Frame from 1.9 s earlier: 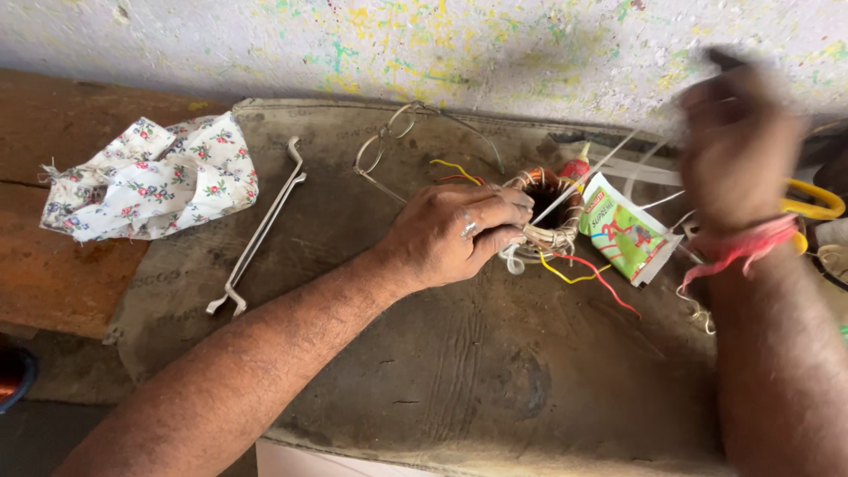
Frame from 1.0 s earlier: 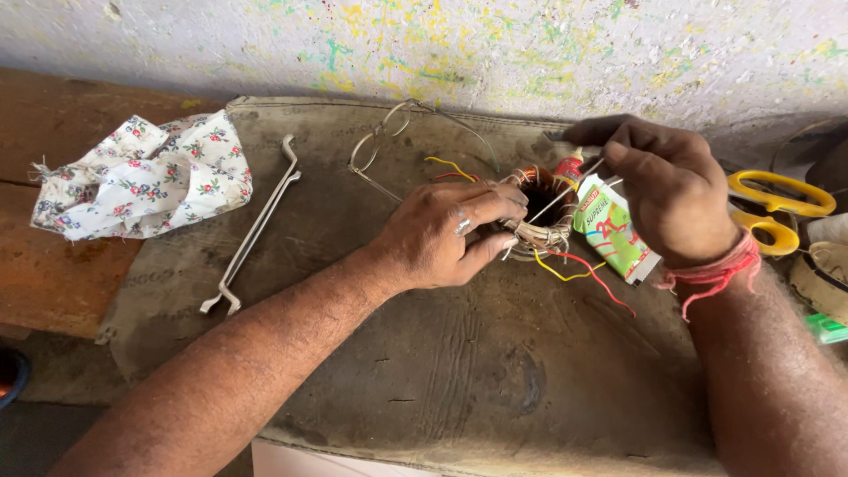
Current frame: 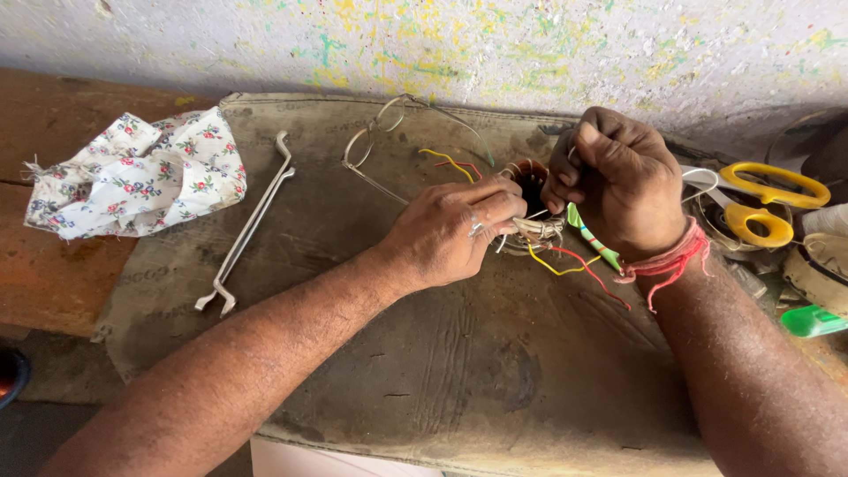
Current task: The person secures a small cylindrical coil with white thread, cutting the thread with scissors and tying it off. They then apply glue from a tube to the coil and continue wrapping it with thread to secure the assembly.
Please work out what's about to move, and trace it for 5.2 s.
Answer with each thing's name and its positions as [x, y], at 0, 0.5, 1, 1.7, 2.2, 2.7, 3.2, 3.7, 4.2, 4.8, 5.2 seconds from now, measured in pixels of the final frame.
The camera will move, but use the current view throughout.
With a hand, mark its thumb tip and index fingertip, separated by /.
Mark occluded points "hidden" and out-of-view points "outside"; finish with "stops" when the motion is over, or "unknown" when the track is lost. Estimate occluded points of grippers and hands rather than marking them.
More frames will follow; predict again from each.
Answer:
small cylindrical copper coil with lead wires: [531, 200] [533, 202] [548, 204] [536, 202] [539, 204] [542, 205] [552, 204] stops
white thread: [541, 213] [546, 213] [636, 218] [631, 216] [638, 217] stops
left hand: [509, 224]/[519, 212] [518, 235]/[517, 215] [528, 226]/[535, 208] [502, 250]/[495, 241] [526, 261]/[526, 239] [514, 237]/[502, 239] [521, 243]/[542, 212] [526, 231]/[534, 223] [529, 243]/[531, 219] [528, 234]/[535, 220] [529, 236]/[534, 223]
right hand: [595, 129]/[589, 160] [604, 172]/[597, 194] [524, 294]/[523, 276] [532, 296]/[536, 297] [550, 300]/[556, 308] [561, 297]/[568, 306] [536, 299]/[545, 301] [565, 296]/[561, 305] [546, 297]/[550, 301] [556, 277]/[560, 283] [559, 283]/[560, 285]

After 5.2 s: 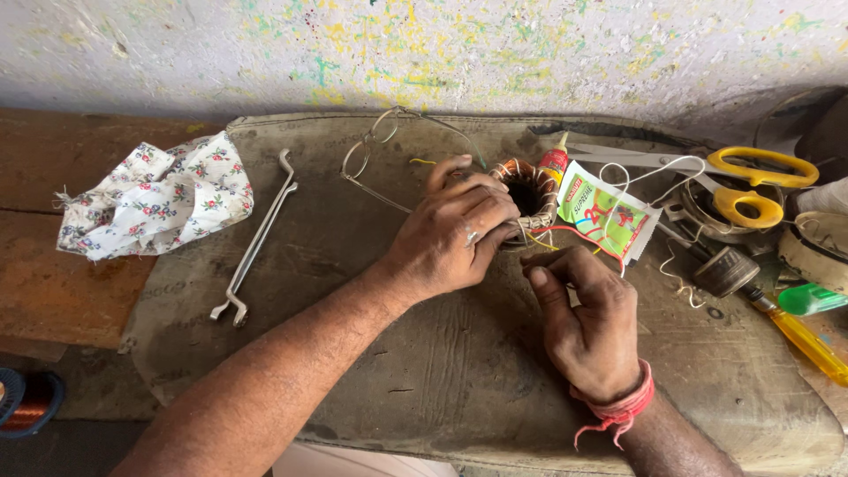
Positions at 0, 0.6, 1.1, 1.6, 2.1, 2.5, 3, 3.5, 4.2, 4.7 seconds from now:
white thread: [613, 205] [615, 210] [598, 255] [619, 229] [607, 298] [564, 314] [510, 283] [548, 286] [525, 284] [521, 284]
left hand: [509, 230]/[512, 217] [497, 276]/[538, 246] [500, 291]/[501, 284] [497, 278]/[505, 270] [498, 281]/[511, 266] [486, 243]/[492, 269] [489, 241]/[486, 269] [492, 241]/[489, 263] [478, 228]/[485, 262] [482, 231]/[487, 265]
right hand: [539, 273]/[540, 274] [517, 316]/[524, 304] [798, 212]/[798, 202] [748, 235]/[739, 208] [526, 351]/[502, 317] [613, 367]/[595, 353] [496, 296]/[504, 260] [506, 340]/[518, 344] [540, 295]/[545, 309] [540, 283]/[543, 295]

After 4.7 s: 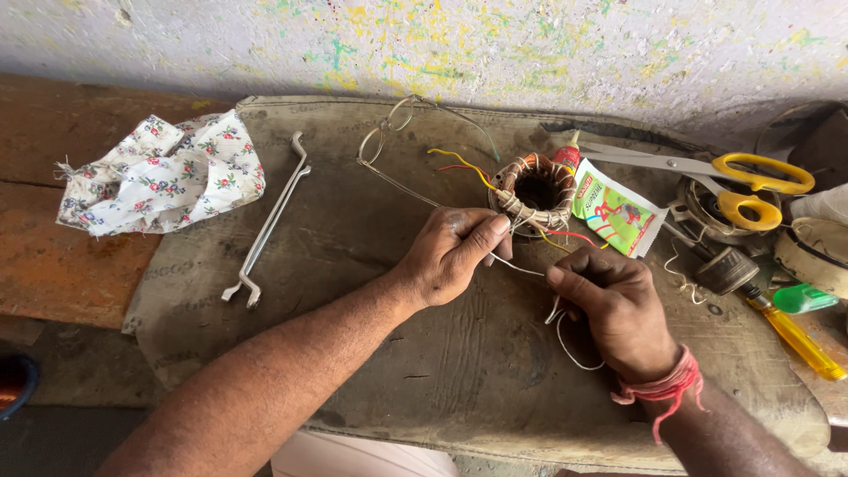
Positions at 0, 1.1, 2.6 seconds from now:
white thread: [538, 274] [567, 306] [532, 283]
left hand: [505, 220]/[505, 255] [508, 250]/[520, 238] [523, 227]/[533, 206]
right hand: [554, 274]/[556, 285] [526, 201]/[520, 190] [537, 286]/[524, 259]

